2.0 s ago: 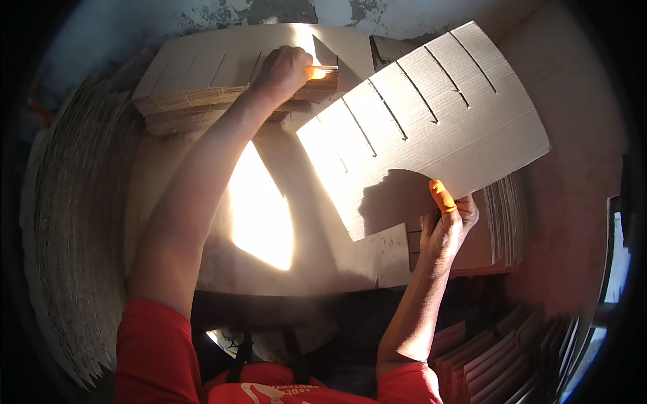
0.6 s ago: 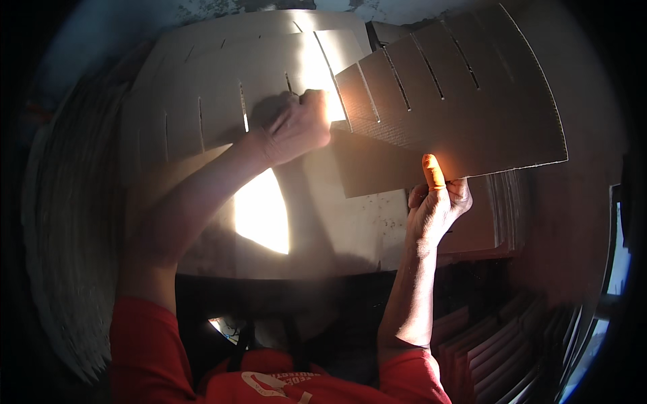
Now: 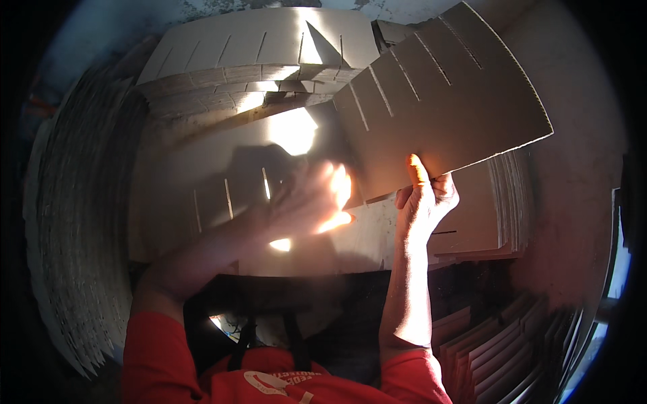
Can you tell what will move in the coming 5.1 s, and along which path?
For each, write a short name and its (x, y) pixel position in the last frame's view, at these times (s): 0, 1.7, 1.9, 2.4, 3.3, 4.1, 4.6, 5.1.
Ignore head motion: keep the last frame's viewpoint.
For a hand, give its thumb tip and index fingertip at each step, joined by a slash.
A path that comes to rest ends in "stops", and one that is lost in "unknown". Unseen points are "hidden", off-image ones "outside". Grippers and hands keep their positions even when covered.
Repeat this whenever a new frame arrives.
wide slotted cardboard sheet: (435, 109) (437, 103) (437, 103) (429, 105) (430, 110) (430, 108) (433, 111) (428, 122)
long slotted cardboard strip: (248, 182) (267, 179) (267, 180) (283, 214) hidden hidden hidden hidden
long slotted cardboard strip: (253, 42) (236, 79) (237, 79) (244, 149) (295, 170) (286, 179) (293, 209) hidden
long slotted cardboard strip: hidden hidden hidden (255, 44) (265, 47) (253, 83) (275, 119) (300, 178)
left hand: (346, 213)/(338, 183) (296, 77)/(308, 58) (301, 83)/(312, 65) (331, 142)/(331, 129) (314, 65)/(316, 58) (312, 95)/(321, 79) (335, 144)/(335, 156) (372, 139)/(360, 103)
right hand: (415, 156)/(417, 159) (413, 158)/(413, 164) (411, 157)/(412, 165) (407, 159)/(409, 161) (399, 165)/(405, 170) (401, 168)/(408, 179) (402, 161)/(407, 167) (408, 170)/(413, 169)

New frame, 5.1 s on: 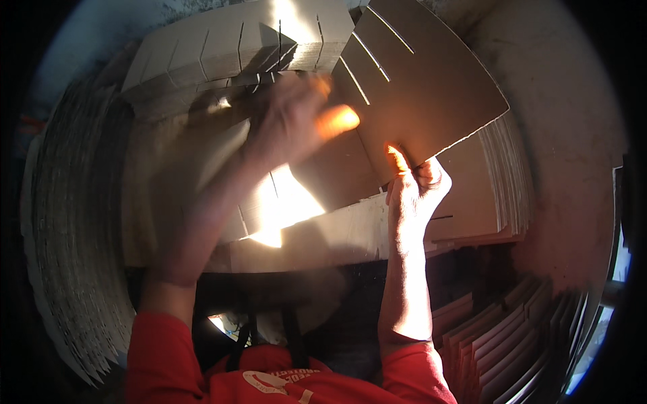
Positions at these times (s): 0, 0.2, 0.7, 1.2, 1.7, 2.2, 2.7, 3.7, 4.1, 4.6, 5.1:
wide slotted cardboard sheet: (406, 96) (400, 89) (397, 92) (394, 91) (403, 100) (401, 100) (402, 103) (398, 99) (392, 94) (400, 101) (425, 112)
long slotted cardboard strip: (258, 172) (264, 164) (264, 165) (265, 169) (272, 209) hidden hidden hidden hidden hidden hidden
long slotted cardboard strip: (238, 45) (238, 45) (229, 46) (230, 66) (243, 115) (270, 163) (274, 166) (276, 183) (270, 185) (306, 267) hidden
long slotted cardboard strip: hidden hidden hidden hidden (233, 38) (233, 38) (222, 48) (221, 65) (223, 65) (243, 103) (297, 173)
left hand: (346, 120)/(328, 83) (284, 51)/(279, 33) (289, 46)/(287, 42) (288, 70)/(278, 76) (313, 138)/(310, 147) (295, 57)/(297, 22) (281, 44)/(278, 44) (284, 47)/(290, 38) (297, 51)/(303, 41) (311, 117)/(309, 122) (367, 143)/(346, 113)
right hand: (389, 150)/(394, 149) (383, 147)/(388, 148) (380, 146)/(383, 151) (377, 148)/(384, 156) (384, 146)/(394, 142) (390, 144)/(399, 147) (390, 149)/(400, 156) (386, 152)/(395, 152) (388, 149)/(394, 157) (400, 151)/(412, 145) (434, 159)/(436, 170)

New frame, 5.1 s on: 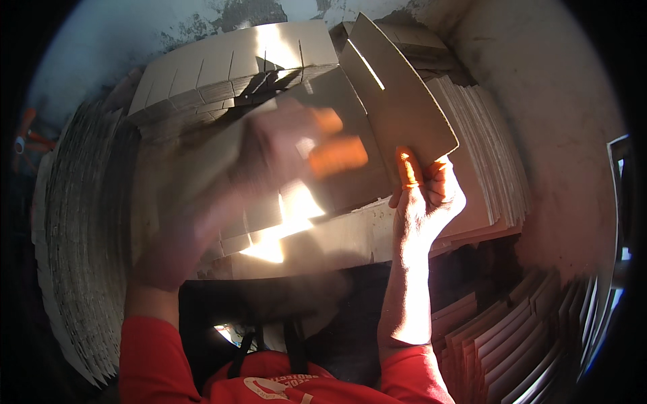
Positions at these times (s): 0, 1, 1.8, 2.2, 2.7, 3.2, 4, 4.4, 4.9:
wide slotted cardboard sheet: (392, 113) (386, 113) (383, 98) (399, 112) (365, 178) (322, 154) (355, 156) (363, 157) (363, 157)
long slotted cardboard strip: hidden hidden hidden hidden (241, 248) (194, 264) (232, 235) stops
long slotted cardboard strip: hidden hidden hidden hidden (218, 259) (162, 264) (207, 219) (202, 233) (202, 233)
long slotted cardboard strip: hidden hidden hidden hidden (193, 273) (131, 278) (181, 226) (174, 239) (174, 239)
long slotted cardboard strip: hidden hidden hidden hidden (209, 245) (136, 245) (180, 201) (170, 204) (170, 204)
long slotted cardboard strip: (263, 167) (263, 154) hidden hidden (187, 251) (111, 245) (158, 199) (150, 197) (150, 197)
long slotted cardboard strip: (233, 61) (221, 57) (213, 174) (180, 230) (168, 255) (88, 255) (133, 208) (119, 214) (119, 214)
wide slotted cardboard sheet: (460, 177) (460, 177) (460, 177) (460, 177) (460, 177) (460, 177) (460, 177) (460, 177) (429, 157)
left hand: (342, 148)/(321, 123) (284, 41)/(297, 28) (325, 170)/(338, 149) (245, 271)/(221, 220) (165, 242)/(166, 231) (153, 264)/(108, 233) (111, 239)/(121, 221) (103, 223)/(118, 201) (105, 212)/(120, 192)
right hand: (406, 155)/(408, 165) (395, 156)/(398, 169) (378, 160)/(415, 117) (390, 187)/(420, 103) (377, 87)/(382, 75) (264, 251)/(265, 213) (401, 222)/(397, 190) (455, 193)/(467, 171) (474, 190)/(491, 174)

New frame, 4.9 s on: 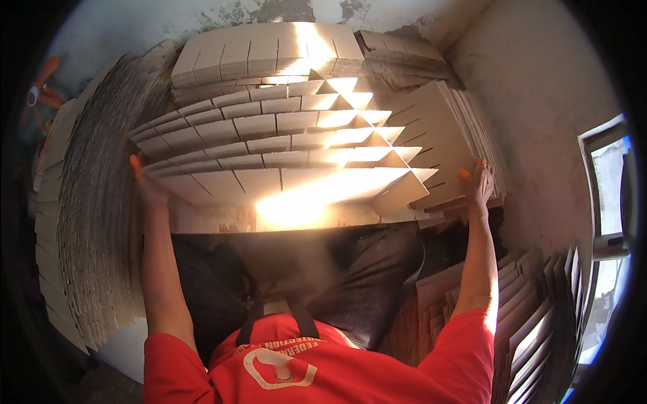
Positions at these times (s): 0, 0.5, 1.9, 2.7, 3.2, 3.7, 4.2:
long slotted cardboard strip: (273, 188) (273, 188) (251, 213) (244, 224) stops
long slotted cardboard strip: (265, 162) (265, 162) (265, 162) (243, 174) (239, 179) (255, 186) (255, 186)
long slotted cardboard strip: (251, 127) (251, 127) (251, 127) (251, 127) (251, 127) (221, 135) (250, 135)
long slotted cardboard strip: (241, 98) (241, 98) (241, 98) (241, 98) (241, 98) (241, 98) (208, 103)
wide slotted cardboard sheet: (430, 141) (438, 131) (391, 109) (377, 117) (364, 124) (364, 120) (374, 121)
left hand: (130, 159)/(148, 144) (130, 207)/(136, 199) (319, 186)/(318, 178) (307, 163)/(309, 147) (311, 171)/(310, 153) (290, 127)/(286, 120) (270, 105)/(257, 103)
right hand: (464, 173)/(478, 160) (475, 162)/(479, 158) (458, 142)/(463, 96) (441, 149)/(445, 107) (436, 154)/(437, 111) (434, 159)/(437, 113) (444, 164)/(448, 120)

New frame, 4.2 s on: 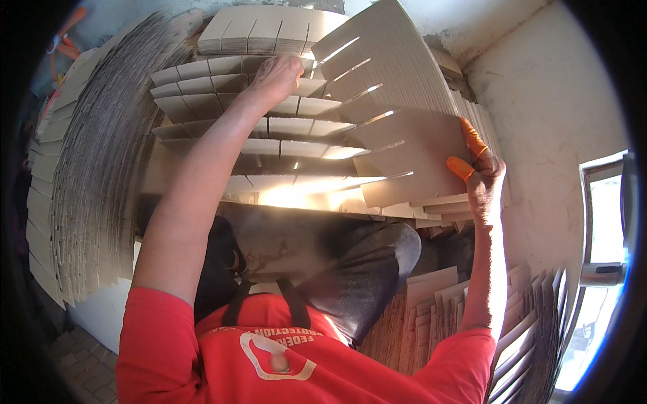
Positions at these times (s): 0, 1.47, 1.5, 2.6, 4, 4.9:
long slotted cardboard strip: (263, 188) (263, 188) (263, 188) (263, 188) (263, 188) (232, 181)
long slotted cardboard strip: (238, 66) (228, 74) (228, 75) (236, 69) (211, 69) (211, 69)
wide slotted cardboard sheet: (392, 111) (381, 115) (382, 115) (354, 106) (355, 125) (355, 125)
wide slotted cardboard sheet: (451, 193) (451, 193) (451, 193) (451, 193) (462, 134) (376, 82)
left hand: (292, 82)/(281, 78) (280, 66)/(281, 67) (281, 67)/(282, 68) (287, 64)/(285, 58) (185, 148)/(181, 124) (306, 166)/(305, 161)
right hand: (452, 161)/(462, 122) (447, 166)/(452, 123) (447, 166)/(452, 123) (389, 109)/(376, 82) (515, 158)/(518, 157) (434, 92)/(428, 45)

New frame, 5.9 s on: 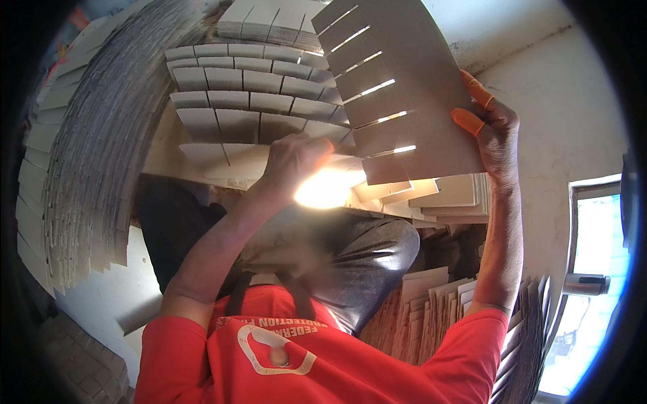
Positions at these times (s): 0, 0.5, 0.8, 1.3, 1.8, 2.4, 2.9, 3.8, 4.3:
long slotted cardboard strip: (255, 162) (253, 161) (253, 162) (251, 163) (256, 161) (256, 169) (285, 164) stops
wide slotted cardboard sheet: (402, 96) (383, 97) (380, 92) (351, 98) (342, 87) (334, 94) (341, 116) stops
wide slotted cardboard sheet: (450, 190) (450, 190) (450, 190) (450, 190) (450, 190) (450, 190) (450, 190) (450, 152) (468, 102)
left hand: (323, 155)/(324, 150) (325, 155)/(326, 152) (327, 157)/(327, 154) (328, 159)/(328, 156) (325, 152)/(326, 151) (322, 157)/(324, 155) (350, 173)/(363, 137) (295, 150)/(301, 117) (273, 157)/(275, 131)
right hand: (452, 116)/(455, 74) (433, 115)/(432, 75) (434, 119)/(434, 76) (392, 128)/(388, 89) (385, 139)/(376, 79) (375, 144)/(360, 98) (450, 141)/(457, 126) (471, 174)/(475, 178) (497, 127)/(513, 97)

